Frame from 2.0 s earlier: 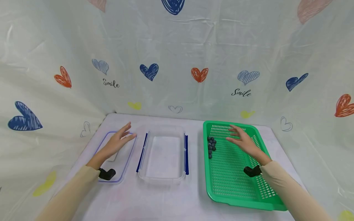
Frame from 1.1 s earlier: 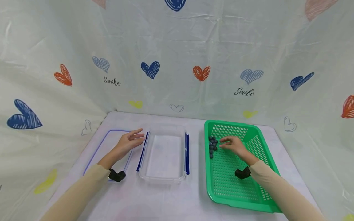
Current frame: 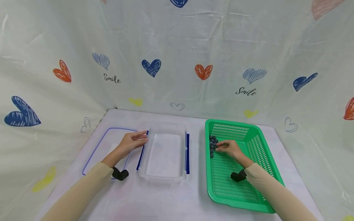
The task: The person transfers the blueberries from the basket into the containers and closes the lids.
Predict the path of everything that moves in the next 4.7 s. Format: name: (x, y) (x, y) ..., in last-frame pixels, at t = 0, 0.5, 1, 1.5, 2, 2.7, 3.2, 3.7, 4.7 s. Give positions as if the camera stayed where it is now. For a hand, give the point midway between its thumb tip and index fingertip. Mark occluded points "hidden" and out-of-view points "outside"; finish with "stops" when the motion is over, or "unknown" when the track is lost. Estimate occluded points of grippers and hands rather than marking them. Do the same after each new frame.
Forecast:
blueberry: (215, 148) (215, 148) (216, 147) (218, 144) (222, 138) (220, 131) (212, 129) (198, 126) (175, 130)
right hand: (215, 148) (215, 149) (216, 148) (219, 145) (223, 139) (220, 131) (213, 129) (199, 126) (177, 131)

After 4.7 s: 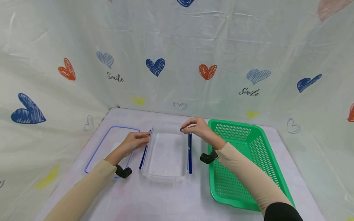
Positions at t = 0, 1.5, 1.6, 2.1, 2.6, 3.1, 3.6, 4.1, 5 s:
blueberry: (181, 130) (178, 156) stops
right hand: (180, 131) (173, 138) (175, 136) (186, 129) (204, 127) (214, 134) (216, 146) (214, 154) (215, 156)

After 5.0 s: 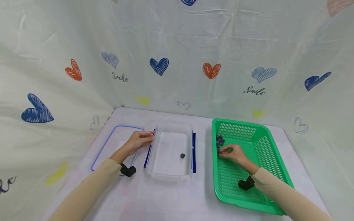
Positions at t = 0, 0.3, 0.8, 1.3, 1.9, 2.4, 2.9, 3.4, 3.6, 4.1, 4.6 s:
blueberry: (218, 154) (221, 152) (224, 149) (226, 144) (222, 134) (209, 130) (197, 129) (186, 132) (185, 134) (160, 141) (160, 141)
right hand: (219, 155) (221, 153) (224, 150) (227, 145) (222, 135) (209, 130) (196, 130) (186, 133) (184, 134) (181, 136) (196, 129)

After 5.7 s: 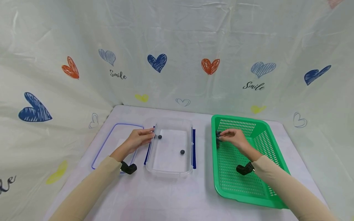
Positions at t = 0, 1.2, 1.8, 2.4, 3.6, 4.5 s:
blueberry: (218, 146) (217, 146) (219, 141) (221, 131) (197, 124) (183, 128)
right hand: (220, 138) (217, 149) (219, 142) (222, 131) (197, 123) (181, 128)

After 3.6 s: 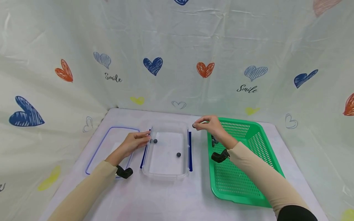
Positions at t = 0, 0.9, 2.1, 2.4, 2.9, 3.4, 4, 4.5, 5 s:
blueberry: (194, 126) (179, 130) (155, 155) stops
right hand: (193, 125) (177, 130) (204, 121) (210, 126) (215, 135) (214, 142) stops

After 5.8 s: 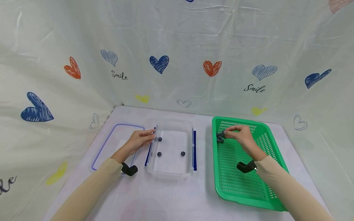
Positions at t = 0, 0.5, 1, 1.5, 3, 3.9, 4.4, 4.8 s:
blueberry: (223, 133) (218, 127) (203, 126) (191, 129) (159, 143) stops
right hand: (225, 132) (218, 127) (203, 126) (189, 128) (198, 119) (221, 123) (228, 129) (227, 136)

